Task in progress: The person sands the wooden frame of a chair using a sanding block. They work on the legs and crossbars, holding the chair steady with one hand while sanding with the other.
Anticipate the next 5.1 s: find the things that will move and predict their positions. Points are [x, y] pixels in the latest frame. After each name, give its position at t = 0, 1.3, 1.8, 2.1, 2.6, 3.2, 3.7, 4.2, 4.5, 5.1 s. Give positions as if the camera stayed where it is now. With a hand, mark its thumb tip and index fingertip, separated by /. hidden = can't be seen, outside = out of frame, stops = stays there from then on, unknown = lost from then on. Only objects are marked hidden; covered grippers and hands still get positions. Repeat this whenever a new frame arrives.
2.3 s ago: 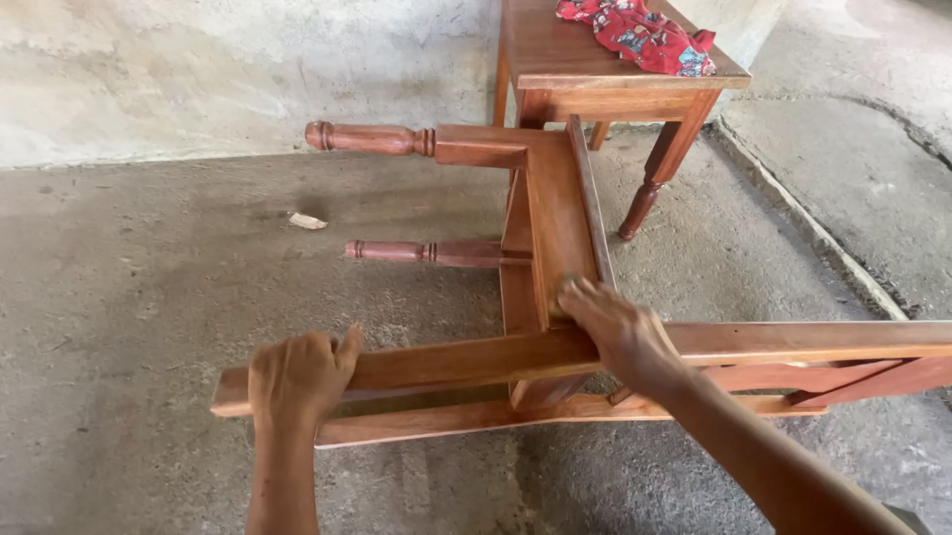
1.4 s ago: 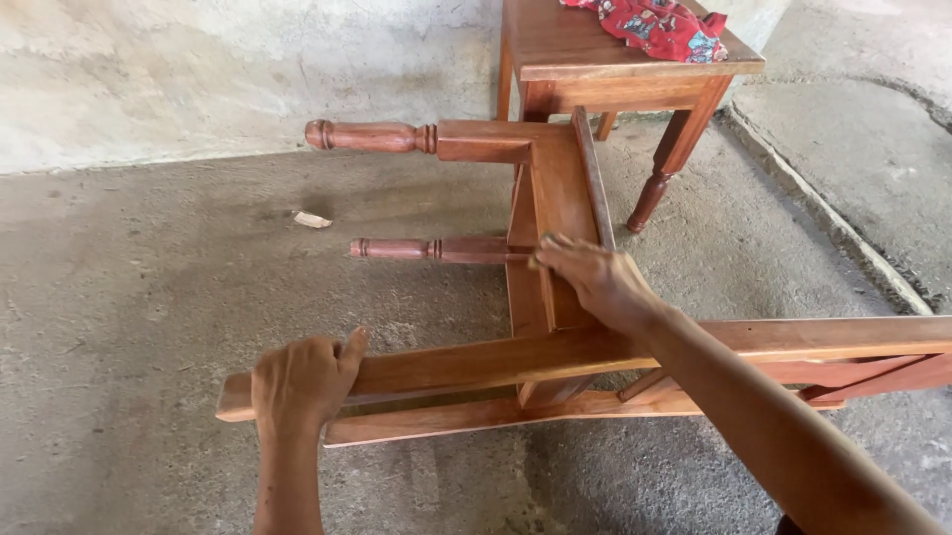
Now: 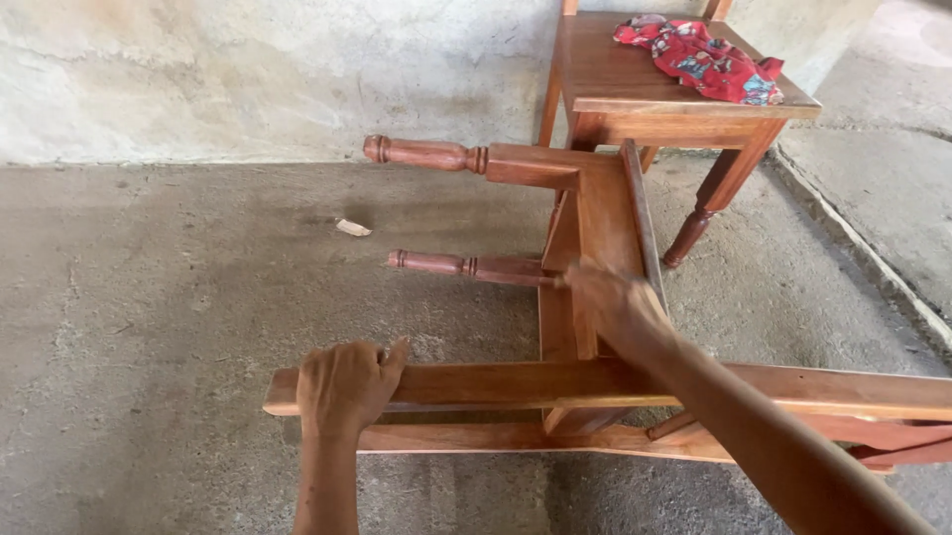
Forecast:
dark sandpaper pad: [567, 276] [593, 323] [611, 302] [590, 230] [587, 303] [576, 353] [578, 356] [614, 351] [637, 348] [622, 286]
right hand: [587, 281]/[562, 277] [634, 332]/[597, 327] [638, 312]/[612, 295] [608, 240]/[591, 227] [616, 315]/[588, 301] [574, 368]/[582, 354] [583, 355]/[573, 364] [562, 401]/[554, 361] [667, 389]/[639, 352] [643, 305]/[620, 281]

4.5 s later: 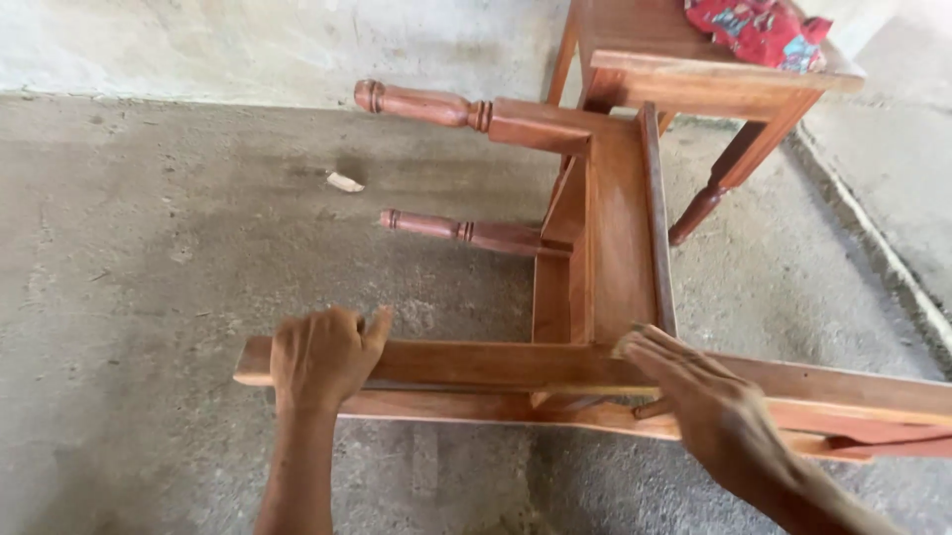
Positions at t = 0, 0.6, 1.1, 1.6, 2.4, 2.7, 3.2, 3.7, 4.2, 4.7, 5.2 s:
dark sandpaper pad: [637, 334] [626, 266] [617, 134] [628, 118] [634, 107] [629, 116] [638, 111] [638, 116] [641, 177] [639, 175] [639, 183]
left hand: [387, 315]/[355, 356] [394, 321]/[359, 363] [385, 321]/[352, 356] [388, 329]/[357, 356] [389, 335]/[361, 354] [390, 339]/[359, 365] [391, 343]/[362, 367] [398, 345]/[361, 370] [388, 328]/[357, 355] stops
right hand: [664, 380]/[638, 339] [646, 287]/[624, 261] [631, 161]/[618, 137] [631, 138]/[625, 128] [634, 128]/[628, 117] [632, 146]/[624, 129] [631, 133]/[627, 123] [637, 144]/[630, 120] [640, 197]/[625, 176] [636, 196]/[620, 177] [640, 204]/[619, 182]

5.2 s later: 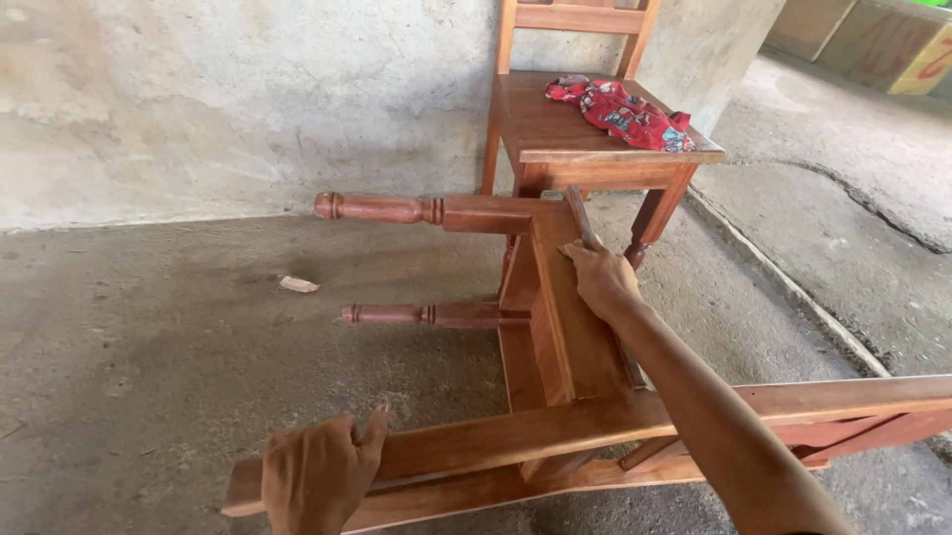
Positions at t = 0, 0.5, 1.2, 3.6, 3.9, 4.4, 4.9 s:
dark sandpaper pad: [586, 247] [640, 324] [583, 231] [596, 262] [595, 270] [602, 287] [616, 305]
left hand: [381, 417]/[347, 463] [386, 414]/[357, 455] [396, 449]/[367, 466] [387, 439]/[361, 462] [379, 434]/[355, 457] [384, 447]/[358, 479] [383, 444]/[358, 467]
right hand: [591, 265]/[569, 248] [641, 284]/[628, 297] [580, 212]/[600, 205] [584, 237]/[607, 240] [585, 246]/[604, 249] [592, 259]/[611, 262] [599, 278]/[618, 290]

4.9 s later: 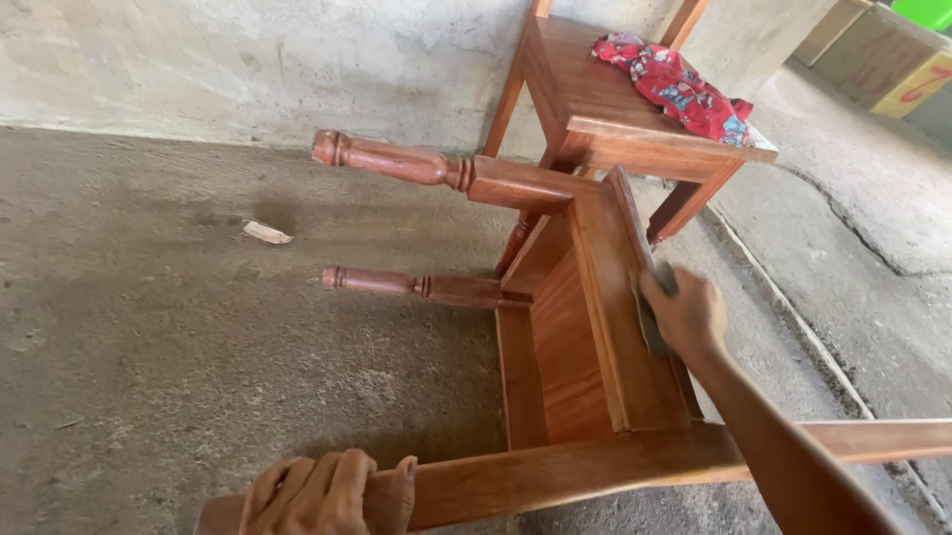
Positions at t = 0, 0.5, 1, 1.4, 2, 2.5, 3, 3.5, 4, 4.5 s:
dark sandpaper pad: [656, 309] [680, 412] [657, 366] [654, 297] [651, 308] [655, 289] [652, 273] [651, 278] [639, 244] [632, 227]
left hand: [400, 464]/[365, 488] [402, 457]/[360, 490] [370, 456]/[339, 470] [393, 442]/[349, 475] [397, 437]/[350, 479] [398, 444]/[355, 487] [408, 446]/[367, 484] stops
right hand: [642, 277]/[659, 292] [671, 377]/[687, 390] [692, 393]/[653, 355] [648, 320]/[641, 294] [667, 334]/[652, 325] [662, 309]/[651, 304] [656, 283]/[650, 293] [660, 285]/[653, 304] [647, 248]/[643, 270] [638, 230]/[635, 246]

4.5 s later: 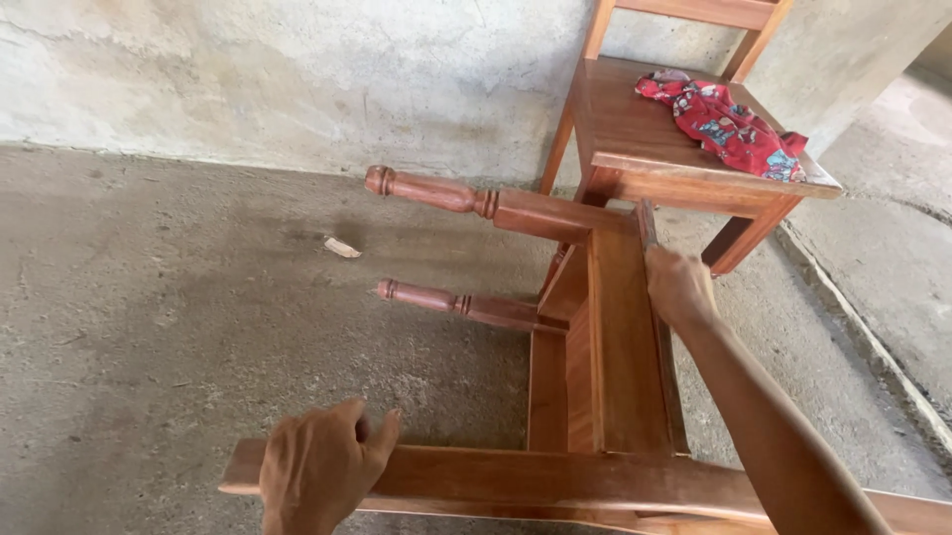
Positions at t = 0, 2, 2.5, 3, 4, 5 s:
dark sandpaper pad: [653, 253] [643, 192] [640, 208] [637, 215] [654, 270] [638, 203]
right hand: [659, 256]/[657, 272] [644, 208]/[647, 209] [653, 219]/[646, 213] [646, 230]/[643, 217] [656, 288]/[657, 276] [639, 217]/[638, 209]

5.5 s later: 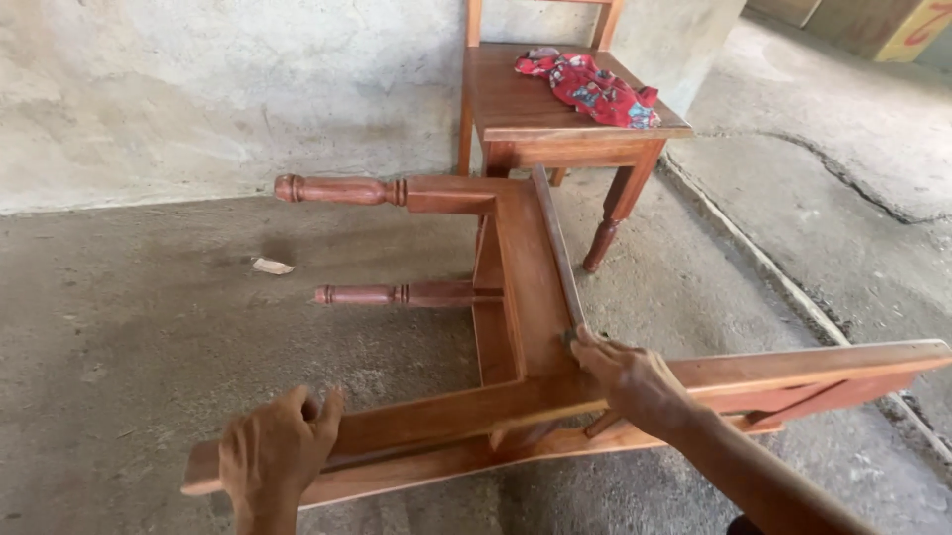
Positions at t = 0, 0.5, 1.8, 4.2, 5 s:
dark sandpaper pad: [574, 339] [572, 389] [586, 386] [936, 339] [949, 364]
left hand: [337, 398]/[311, 432] [333, 399]/[307, 431] [327, 402]/[301, 435] [394, 397]/[376, 416] [402, 406]/[386, 412]
right hand: [609, 360]/[583, 340] [535, 426]/[520, 406] [554, 419]/[529, 410] [921, 348]/[911, 340] [899, 367]/[890, 350]

